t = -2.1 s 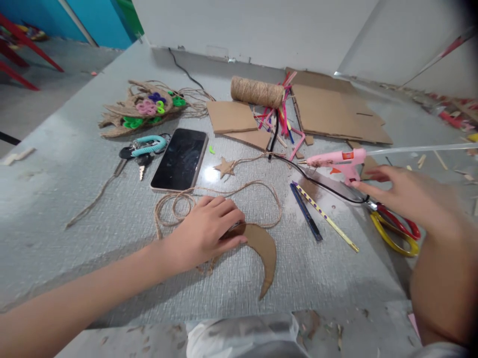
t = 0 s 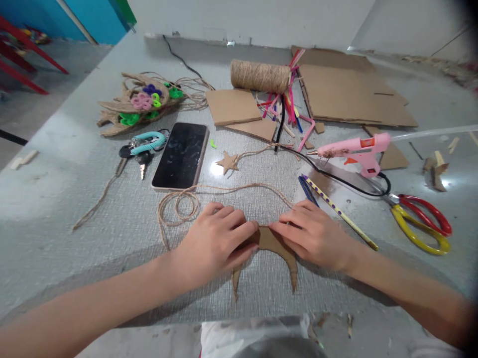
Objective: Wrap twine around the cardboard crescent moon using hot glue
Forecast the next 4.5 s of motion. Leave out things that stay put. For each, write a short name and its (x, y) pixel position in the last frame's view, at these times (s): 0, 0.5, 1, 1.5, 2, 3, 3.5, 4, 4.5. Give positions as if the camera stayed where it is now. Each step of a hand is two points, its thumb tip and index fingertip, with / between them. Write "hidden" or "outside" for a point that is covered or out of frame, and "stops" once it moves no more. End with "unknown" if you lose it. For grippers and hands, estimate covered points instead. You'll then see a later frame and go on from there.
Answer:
pink hot glue gun: (360, 149) (360, 149) (360, 149) (360, 149) (360, 149) (360, 149) (356, 145) (369, 178) (321, 234)
cardboard crescent moon: (266, 239) (266, 237) (265, 244) (265, 246) (267, 246) (261, 230) (260, 230) (260, 229) (256, 228)
left hand: (255, 241)/(249, 234) (255, 241)/(254, 230) (253, 243)/(257, 229) (258, 252)/(262, 234) (257, 251)/(259, 239) (248, 236)/(251, 217) stops
right hand: (280, 233)/(270, 228) (279, 231)/(269, 224) (267, 262)/(267, 226) (268, 268)/(270, 234) (269, 269)/(272, 236) (358, 184)/(402, 193) (344, 155)/(342, 159) (342, 190)/(343, 187) (315, 233)/(316, 233)

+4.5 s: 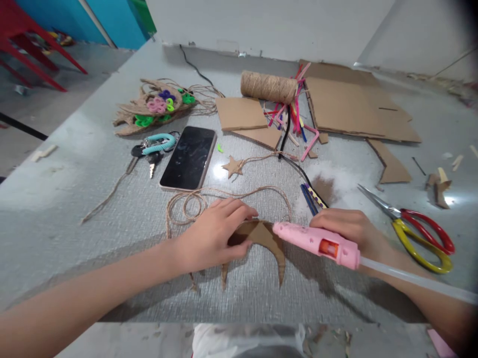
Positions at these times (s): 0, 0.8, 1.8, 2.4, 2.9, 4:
right hand: (314, 241)/(315, 242) (312, 240)/(319, 247) (317, 239)/(324, 246) (321, 242)/(328, 247) (322, 242)/(330, 248) unknown

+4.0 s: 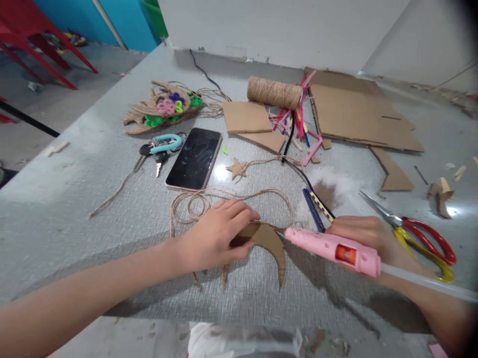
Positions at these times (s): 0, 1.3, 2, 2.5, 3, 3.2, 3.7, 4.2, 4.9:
pink hot glue gun: hidden (393, 189) (367, 172) stops
cardboard crescent moon: (258, 234) (259, 234) (259, 235) (259, 234) (261, 252) stops
left hand: (249, 239)/(257, 224) (249, 240)/(257, 224) (251, 240)/(258, 222) (251, 240)/(258, 222) (263, 268)/(261, 236) (262, 264)/(259, 234) (261, 260)/(261, 238) (261, 259)/(253, 245) (262, 260)/(253, 245)

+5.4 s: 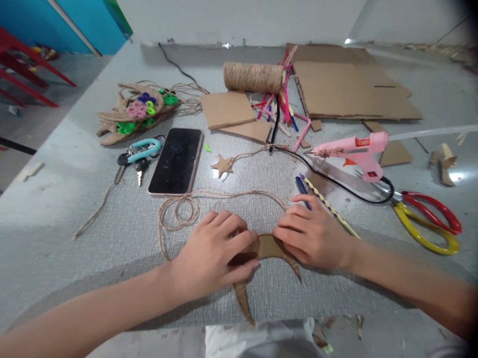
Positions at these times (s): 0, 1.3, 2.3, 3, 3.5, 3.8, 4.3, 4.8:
pink hot glue gun: (357, 149) (357, 149) (352, 142) (388, 116) (355, 209) (327, 239) (326, 246) (326, 244)
cardboard crescent moon: (259, 247) (259, 248) (253, 247) (254, 244) (251, 230) stops
left hand: (256, 256)/(254, 240) (256, 255)/(247, 244) (252, 255)/(245, 225) (251, 251)/(250, 225) (245, 238)/(243, 223) (244, 235)/(241, 220) stops
right hand: (279, 234)/(275, 236) (278, 236)/(269, 234) (357, 152)/(398, 163) (386, 137)/(379, 130) (334, 222)/(319, 209) (322, 222)/(320, 228) (317, 224)/(320, 232) (317, 223)/(325, 234)

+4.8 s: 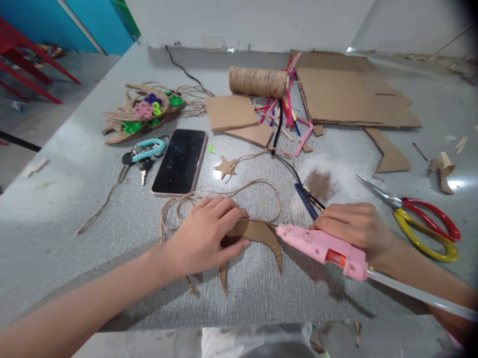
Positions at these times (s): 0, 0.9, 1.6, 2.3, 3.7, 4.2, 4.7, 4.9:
pink hot glue gun: (326, 248) (327, 247) (330, 250) (336, 252) (340, 256) (342, 258) (345, 261) (344, 256)
right hand: (318, 226)/(325, 238) (318, 228)/(322, 237) (321, 230)/(329, 238) (327, 230)/(337, 241) (329, 232)/(344, 243) (332, 233)/(346, 245) (336, 234)/(350, 248) (334, 238)/(356, 248)

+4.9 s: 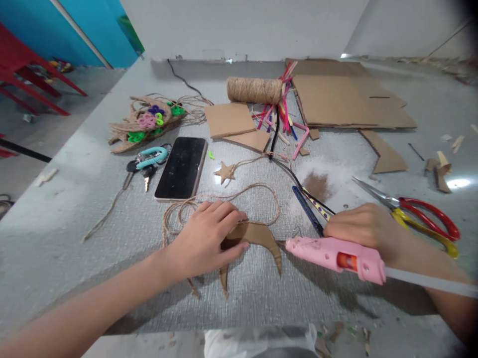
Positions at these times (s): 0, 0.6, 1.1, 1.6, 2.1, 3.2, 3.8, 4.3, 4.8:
pink hot glue gun: (338, 256) (369, 158) (358, 154) stops
cardboard crescent moon: (251, 233) (251, 233) (251, 233) (251, 233) (246, 253) (243, 252) (245, 252) (245, 251) (244, 248)
loose length of jute twine: (221, 200) (221, 198) (223, 198) (221, 199) (218, 200) (227, 210) stops
left hand: (245, 239)/(244, 222) (246, 241)/(245, 221) (245, 240)/(245, 222) (244, 241)/(247, 222) (259, 269)/(250, 227) (250, 253)/(251, 239) (250, 253)/(251, 239) (250, 254)/(254, 240) (248, 252)/(248, 234)
right hand: (331, 239)/(352, 248) (345, 169)/(348, 172) (336, 168)/(354, 174) (375, 185)/(401, 186) (290, 216)/(270, 208) (278, 236)/(276, 237) (276, 247)/(274, 243) (272, 258)/(273, 243) (273, 288)/(262, 236)

